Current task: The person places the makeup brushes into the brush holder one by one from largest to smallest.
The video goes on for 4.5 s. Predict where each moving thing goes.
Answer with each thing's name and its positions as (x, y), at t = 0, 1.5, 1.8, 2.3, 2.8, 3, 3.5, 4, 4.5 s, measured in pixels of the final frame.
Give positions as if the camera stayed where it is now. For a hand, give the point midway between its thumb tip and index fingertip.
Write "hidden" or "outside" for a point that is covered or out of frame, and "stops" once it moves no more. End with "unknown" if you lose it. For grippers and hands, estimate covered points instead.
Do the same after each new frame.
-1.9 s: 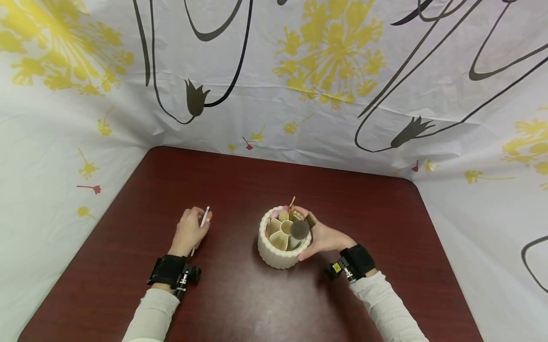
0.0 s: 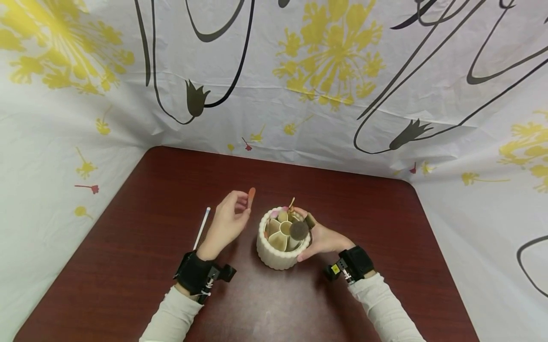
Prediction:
small orange-brown makeup brush: (249, 201) (270, 216) (272, 226) stops
thin white makeup brush: (200, 231) (200, 231) (200, 231) (204, 225) (205, 222) (205, 222) (208, 221) (220, 209) (249, 197)
left hand: (251, 205) (270, 217) (260, 213) (221, 207) (207, 219) (206, 222) (208, 222) (218, 210) (246, 198)

